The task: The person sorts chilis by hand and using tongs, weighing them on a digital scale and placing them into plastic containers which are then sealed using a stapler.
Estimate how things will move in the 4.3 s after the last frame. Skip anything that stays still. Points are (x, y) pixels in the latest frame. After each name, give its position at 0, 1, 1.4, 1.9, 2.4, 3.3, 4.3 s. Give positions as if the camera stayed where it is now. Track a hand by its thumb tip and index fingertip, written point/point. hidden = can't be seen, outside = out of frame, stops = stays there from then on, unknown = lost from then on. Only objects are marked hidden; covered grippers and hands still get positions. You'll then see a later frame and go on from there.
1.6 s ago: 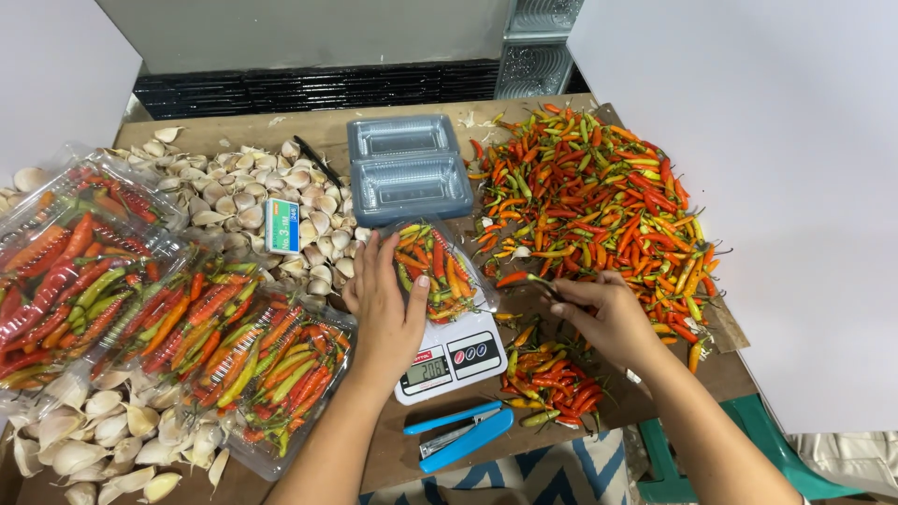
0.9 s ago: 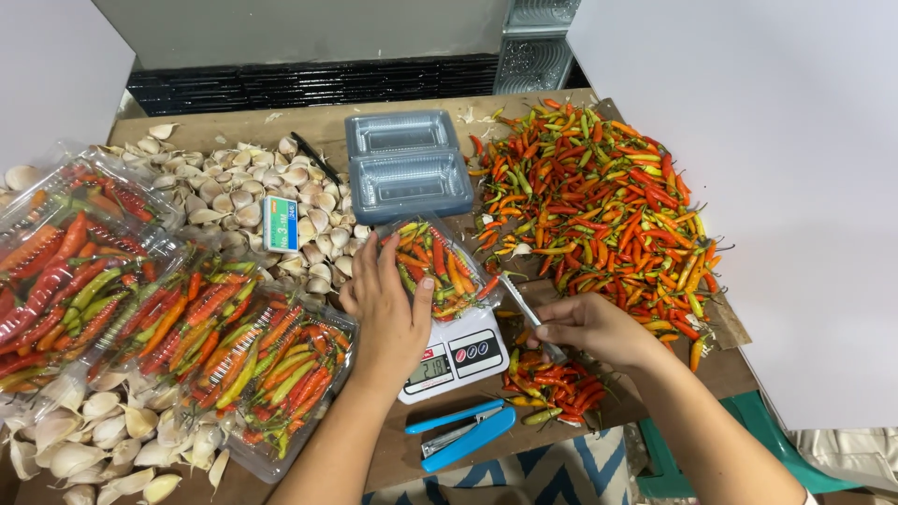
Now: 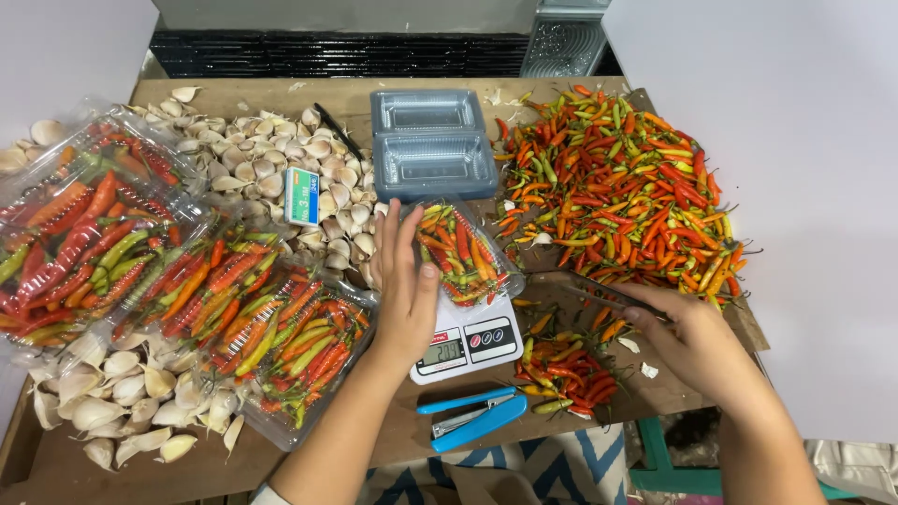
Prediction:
metal tongs: (600, 293) (600, 296) (569, 312) (560, 318) (559, 319) (581, 308) (637, 301)
left hand: (429, 262)/(419, 209) (387, 252)/(400, 202) (399, 254)/(407, 212) (403, 254)/(408, 212) (403, 255)/(408, 212) (484, 316)/(479, 243) (450, 295)/(447, 226)
right hand: (640, 321)/(620, 294) (607, 316)/(613, 289) (593, 333)/(588, 310) (579, 326)/(575, 312) (587, 334)/(583, 319) (616, 321)/(610, 309) (670, 319)/(670, 312)

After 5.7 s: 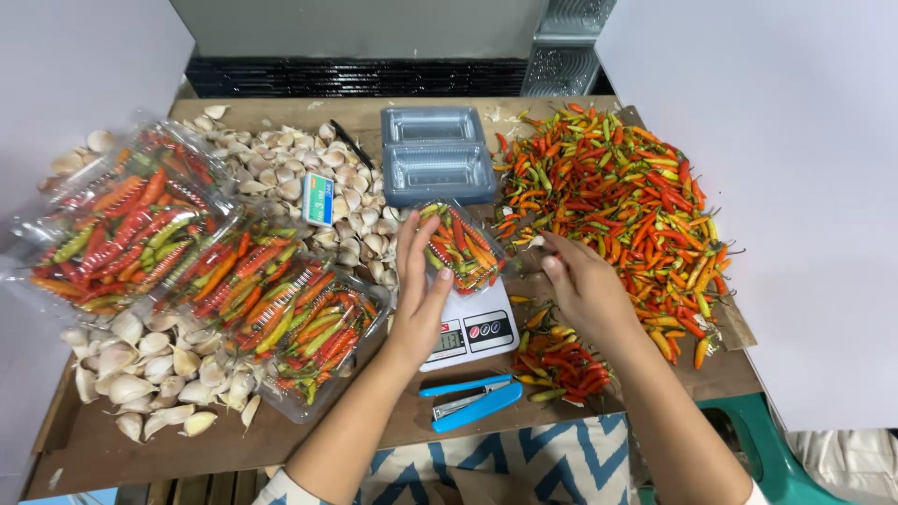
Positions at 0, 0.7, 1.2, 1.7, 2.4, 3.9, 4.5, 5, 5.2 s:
small clear container of chilies: (462, 247) (434, 243) (276, 285) (278, 296) (274, 303) (259, 302) (264, 299) (283, 276) (284, 281)
blue stapler: (473, 403) (473, 403) (473, 403) (473, 403) (452, 399) (329, 414) (330, 413) (393, 399) (365, 397)
left hand: (448, 266)/(437, 214) (401, 254)/(385, 208) (271, 360)/(224, 306) (286, 363)/(323, 365) (286, 362)/(311, 375) (278, 346)/(295, 409) (281, 342)/(291, 408) (278, 338)/(294, 344) (274, 340)/(287, 345)
right hand: (549, 257)/(547, 235) (465, 226)/(454, 210) (326, 269)/(319, 248) (328, 277)/(322, 260) (466, 430)/(450, 378) (291, 355)/(287, 396) (287, 356)/(286, 412) (385, 436)/(407, 386) (356, 425)/(386, 382)

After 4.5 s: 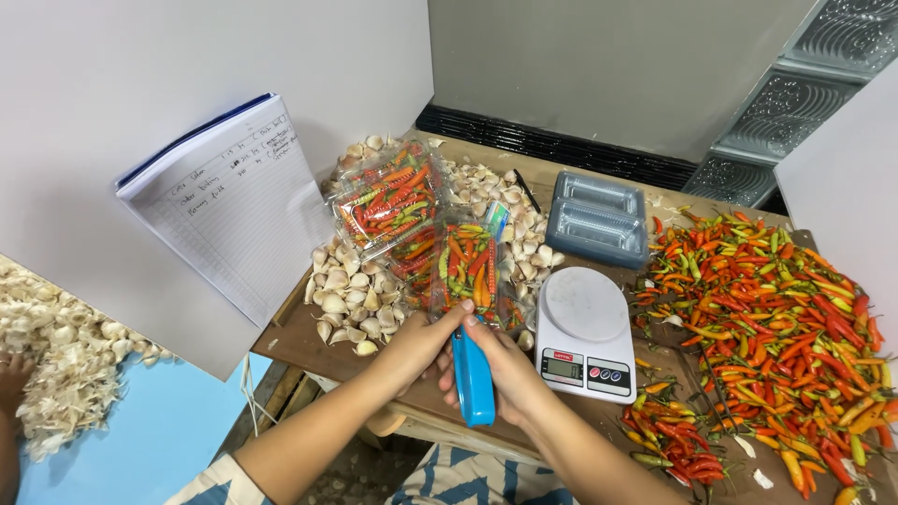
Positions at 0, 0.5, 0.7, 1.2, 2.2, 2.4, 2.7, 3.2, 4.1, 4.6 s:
small clear container of chilies: (469, 269) (475, 262) (476, 266) (486, 264) (471, 230) (545, 180) (504, 182) (482, 183) (496, 191) (496, 191)
blue stapler: (473, 375) (505, 400) (481, 389) (476, 376) (496, 385) stops
green and blue staple box: (495, 220) (495, 220) (495, 220) (495, 220) (495, 220) (495, 220) (505, 213) (508, 213) (732, 295) outside
left hand: (466, 304)/(452, 355) (456, 304)/(462, 314) (455, 303)/(459, 311) (464, 298)/(470, 309) (456, 310)/(461, 313) (507, 238)/(506, 232) (527, 257)/(520, 240) (509, 230)/(499, 213) (706, 326)/(727, 271) outside
right hand: (468, 315)/(448, 357) (494, 423)/(525, 391) (471, 404)/(506, 381) (463, 402)/(498, 359) (499, 208)/(479, 207) (563, 154)/(569, 163) (516, 160)/(522, 166) (505, 167)/(510, 178) (768, 295)/(759, 269) outside

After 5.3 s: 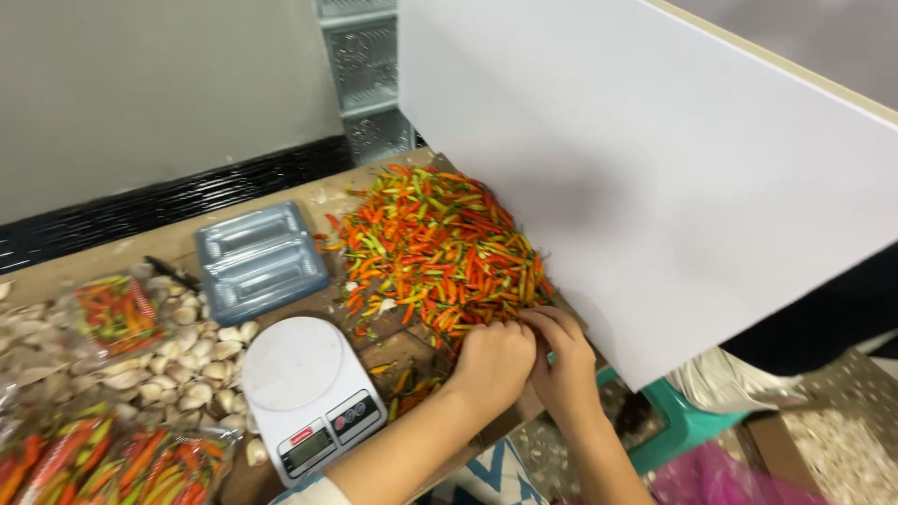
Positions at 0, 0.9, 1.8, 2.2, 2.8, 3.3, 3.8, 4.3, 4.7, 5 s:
left hand: (517, 346)/(516, 334) (210, 321)/(221, 323) (211, 312)/(221, 322) (214, 308)/(222, 320) (220, 310)/(228, 323) (230, 313)/(238, 325) (224, 307)/(234, 305) stops
right hand: (529, 341)/(525, 314) (272, 300)/(273, 294) (282, 307)/(272, 296) (285, 313)/(271, 296) (289, 308)/(272, 297) (280, 294)/(270, 296) (269, 283)/(265, 286) (276, 297)/(271, 288) (281, 297)/(274, 294) (281, 295)/(273, 295)

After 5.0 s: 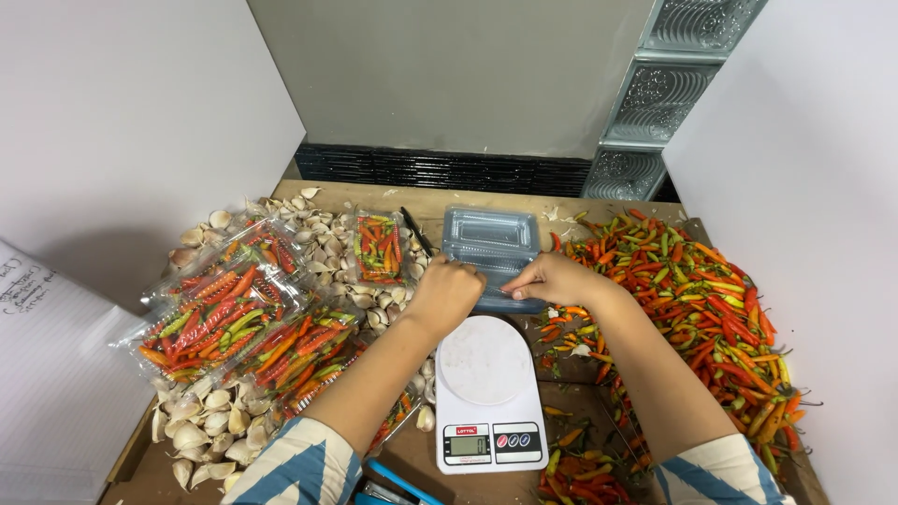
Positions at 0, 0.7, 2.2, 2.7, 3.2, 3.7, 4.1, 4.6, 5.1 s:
clear plastic clamshell container: hidden (491, 258) (502, 293) (491, 349) (398, 311) (403, 322) (447, 355) (482, 366) (488, 364)
clear plastic clamshell container: hidden (492, 255) (506, 296) (551, 352) (525, 205) (487, 257) (495, 264) stops
left hand: (469, 278)/(475, 283) (473, 283)/(470, 293) (548, 368)/(477, 286) (483, 398)/(439, 342) (406, 394)/(376, 340) (423, 395)/(377, 337) (431, 431)/(421, 354) (475, 440)/(460, 374) (461, 425)/(485, 372)
right hand: (515, 296)/(506, 292) (510, 282)/(511, 285) (542, 363)/(537, 334) (587, 424)/(583, 396) (536, 274)/(522, 263) (505, 301)/(499, 297) (450, 464)/(437, 413) (504, 479)/(485, 444) (514, 440)/(494, 403)

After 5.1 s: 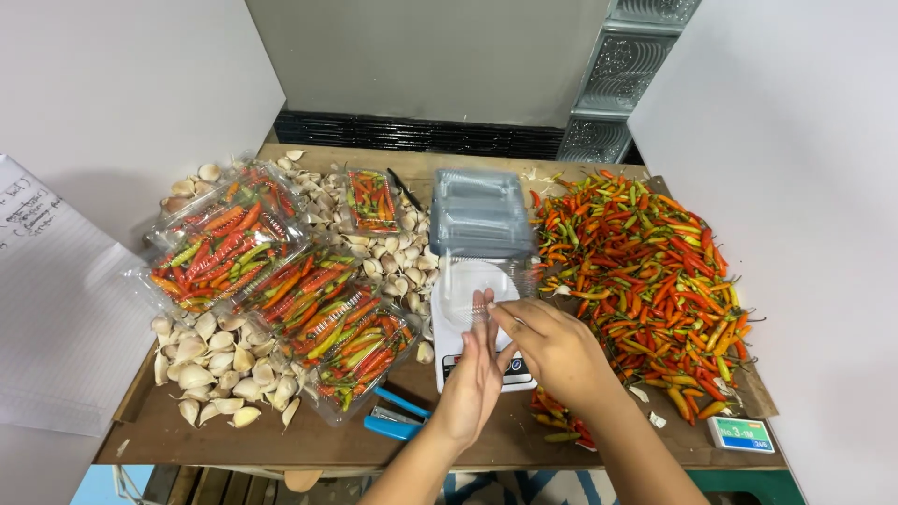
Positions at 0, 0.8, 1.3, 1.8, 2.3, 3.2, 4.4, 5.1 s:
metal tongs: hidden hidden hidden (606, 349) (632, 319) (637, 315) (536, 231) (608, 215)
clear plastic clamshell container: (485, 288) (481, 301) (486, 297) (486, 297) (486, 297) (508, 283) (492, 280) (492, 280)
left hand: (468, 330)/(484, 292) (456, 356)/(482, 343) (499, 364)/(514, 349) (572, 381)/(581, 363) (552, 354)/(562, 335) (527, 281)/(535, 261) (424, 265)/(422, 225) (459, 275)/(454, 227)
right hand: (513, 342)/(495, 312) (502, 323)/(491, 298) (619, 340)/(622, 313) (622, 379)/(628, 372) (661, 343)/(664, 331) (635, 329)/(633, 302) (536, 229)/(544, 213) (601, 218)/(621, 203)

